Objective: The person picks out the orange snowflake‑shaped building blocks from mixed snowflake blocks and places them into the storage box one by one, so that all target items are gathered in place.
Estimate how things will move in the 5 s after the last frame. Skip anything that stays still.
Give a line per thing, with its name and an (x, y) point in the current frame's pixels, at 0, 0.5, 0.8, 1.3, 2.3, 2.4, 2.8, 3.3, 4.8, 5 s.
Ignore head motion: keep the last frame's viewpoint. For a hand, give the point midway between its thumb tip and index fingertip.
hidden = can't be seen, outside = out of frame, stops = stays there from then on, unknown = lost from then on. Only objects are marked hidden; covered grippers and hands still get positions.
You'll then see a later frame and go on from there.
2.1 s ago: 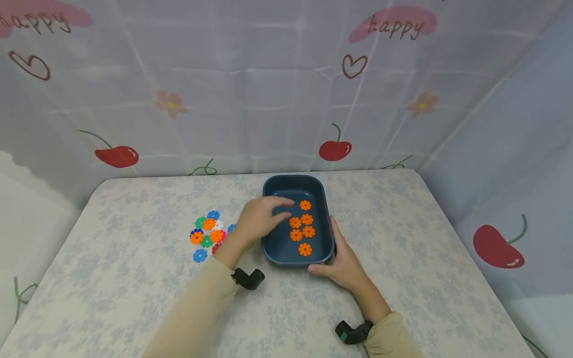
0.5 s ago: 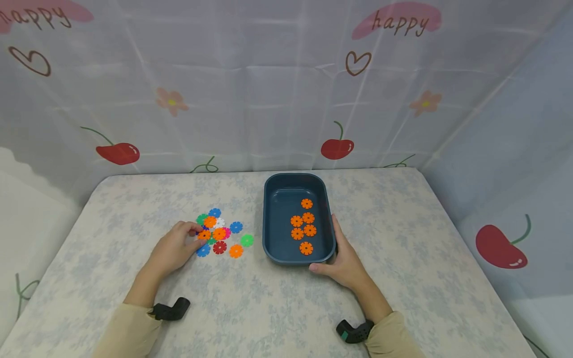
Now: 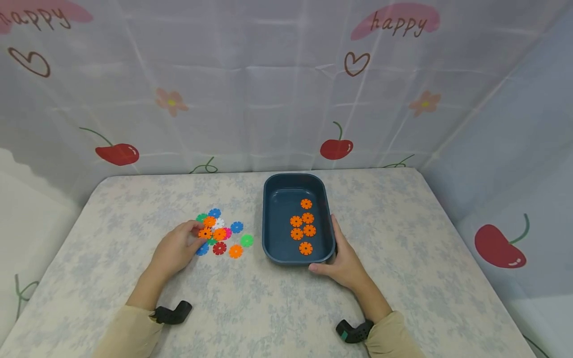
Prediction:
orange snowflake block: (206, 234) (208, 233) (222, 225) (272, 204) (294, 202) (294, 203) (294, 208) stops
left hand: (207, 235) (212, 233) (226, 224) (275, 204) (299, 202) (299, 202) (300, 208) (295, 211) (225, 233) (225, 232)

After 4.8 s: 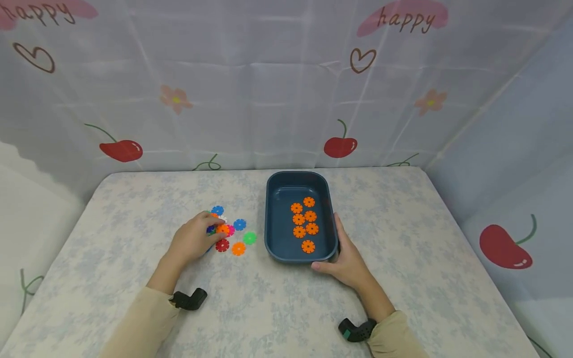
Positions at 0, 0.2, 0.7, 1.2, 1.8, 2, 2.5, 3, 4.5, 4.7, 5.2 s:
orange snowflake block: (223, 230) (224, 230) (223, 230) (224, 231) (224, 230) (231, 227) (274, 227) (292, 239) (287, 243) stops
left hand: (228, 231) (228, 230) (227, 232) (227, 233) (228, 232) (234, 229) (279, 229) (297, 240) (240, 241) (240, 250) (243, 252)

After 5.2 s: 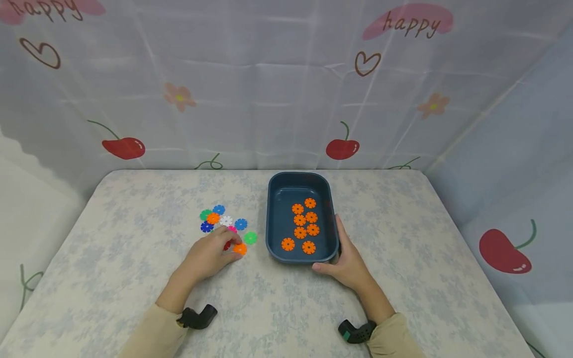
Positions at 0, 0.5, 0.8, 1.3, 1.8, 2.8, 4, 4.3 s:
orange snowflake block: (240, 249) (240, 249) (240, 250) (239, 252) (242, 241) (285, 222) (283, 229) (283, 229)
left hand: (244, 251) (244, 252) (244, 254) (244, 256) (247, 243) (291, 225) (278, 206) (228, 207)

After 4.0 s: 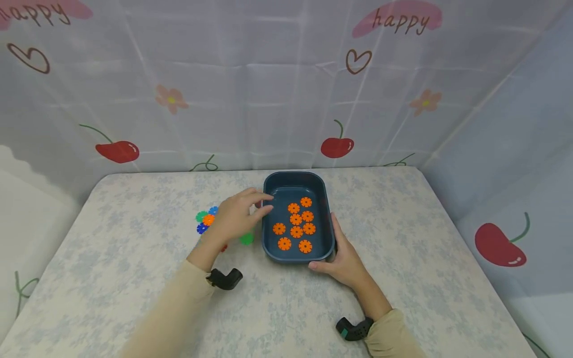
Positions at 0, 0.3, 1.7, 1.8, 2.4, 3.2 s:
orange snowflake block: (209, 220) (209, 220) (242, 202) (251, 201) (280, 204) (279, 212)
left hand: (274, 206) (224, 209) (246, 206) (255, 204) (284, 206) (284, 211)

